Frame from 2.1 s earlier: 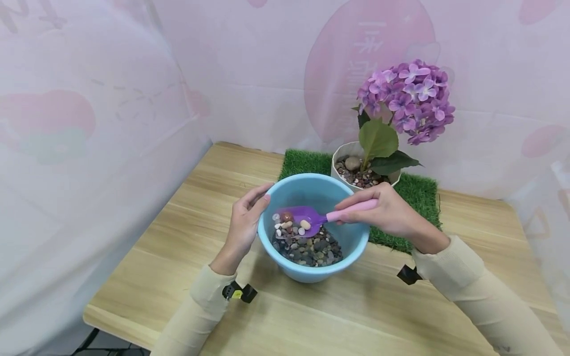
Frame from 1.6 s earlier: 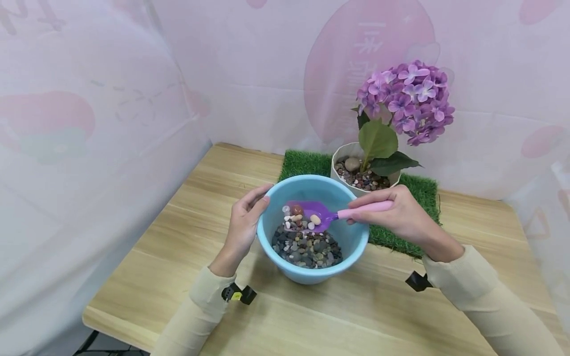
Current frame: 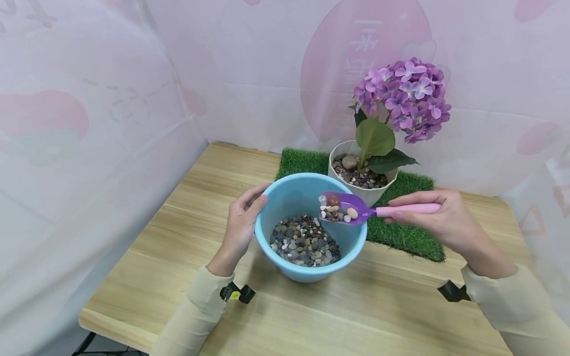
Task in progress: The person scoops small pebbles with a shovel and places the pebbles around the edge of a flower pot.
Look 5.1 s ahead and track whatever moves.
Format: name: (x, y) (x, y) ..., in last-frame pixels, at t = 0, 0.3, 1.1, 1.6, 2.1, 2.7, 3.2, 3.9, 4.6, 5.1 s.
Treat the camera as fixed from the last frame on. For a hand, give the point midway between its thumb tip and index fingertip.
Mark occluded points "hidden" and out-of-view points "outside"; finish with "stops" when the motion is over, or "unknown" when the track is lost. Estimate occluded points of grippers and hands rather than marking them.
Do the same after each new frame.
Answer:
purple shovel with pink handle: (374, 213) (381, 211) (394, 203) (400, 197) (403, 186) (406, 179) (407, 175) (404, 170) (405, 170) (394, 173)
scoopful of small pebbles: (337, 211) (342, 208) (356, 197) (364, 189) (368, 177) (373, 172) (373, 170) (370, 178) hidden hidden
right hand: (383, 210) (390, 209) (402, 201) (408, 197) (410, 187) (411, 180) (411, 176) (407, 178) (405, 177) (397, 183)

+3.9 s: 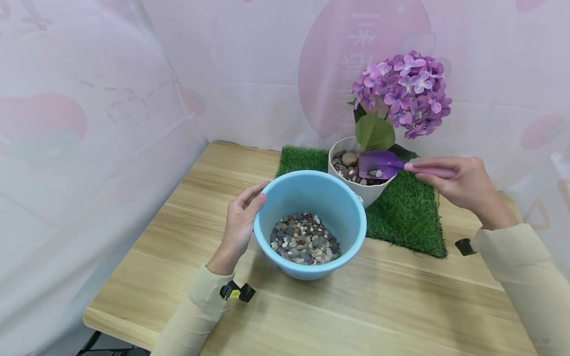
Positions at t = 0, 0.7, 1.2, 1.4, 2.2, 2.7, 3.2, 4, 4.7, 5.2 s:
purple shovel with pink handle: (404, 166) (405, 166) (393, 170) (382, 177) (343, 199) (330, 206) (316, 212) (306, 222) (310, 226) (318, 215)
scoopful of small pebbles: hidden hidden hidden hidden hidden hidden hidden hidden (286, 241) (284, 226)
right hand: (407, 174) (405, 173) (396, 180) (386, 187) (342, 204) (336, 209) (315, 209) (299, 223) (304, 222) (318, 208)

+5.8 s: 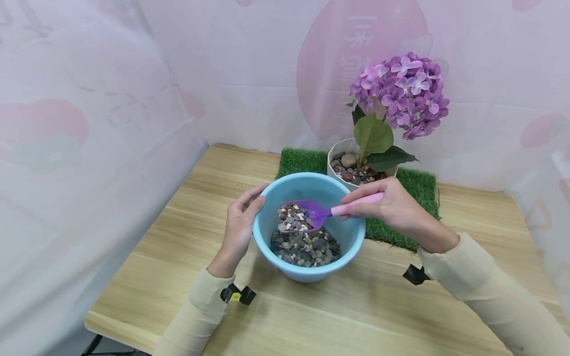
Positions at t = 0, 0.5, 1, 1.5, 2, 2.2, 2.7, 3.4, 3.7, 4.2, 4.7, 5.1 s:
purple shovel with pink handle: (330, 212) (347, 210) (359, 210) (369, 210) (380, 206) (386, 204) (401, 202) (410, 192) (407, 185) (404, 176) (405, 169) (408, 168)
scoopful of small pebbles: (294, 219) (309, 213) (320, 210) (330, 207) (341, 200) (347, 198) (361, 193) (373, 183) (371, 176) (370, 170) (371, 165) (374, 166)
right hand: (335, 206) (351, 204) (365, 205) (375, 207) (387, 203) (393, 202) (408, 198) (415, 188) (411, 183) (407, 174) (409, 170) (413, 170)

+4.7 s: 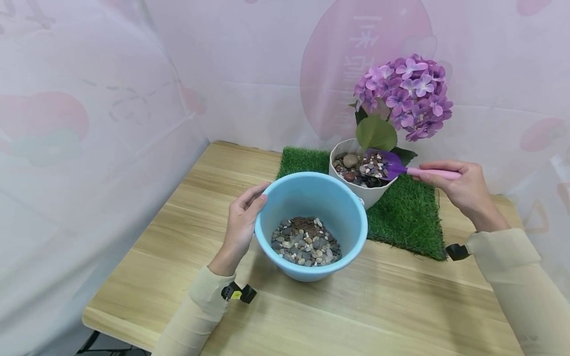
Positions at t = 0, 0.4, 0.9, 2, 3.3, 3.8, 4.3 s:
purple shovel with pink handle: (407, 170) (410, 169) (411, 168) (414, 165) (419, 172) (447, 176) (483, 186)
right hand: (411, 171) (415, 172) (416, 173) (414, 173) (420, 181) (449, 183) (488, 193)

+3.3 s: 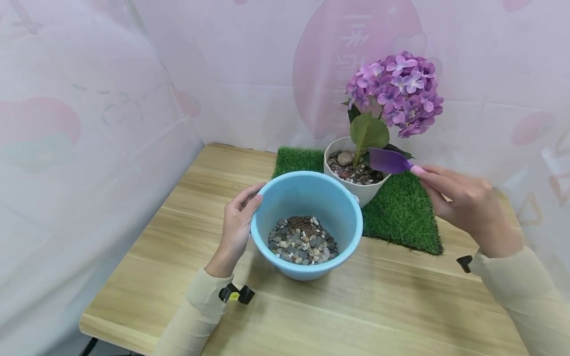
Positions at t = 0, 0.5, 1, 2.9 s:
purple shovel with pink handle: (411, 168) (438, 171) (474, 181) hidden
right hand: (412, 177) (441, 178) (479, 187) unknown

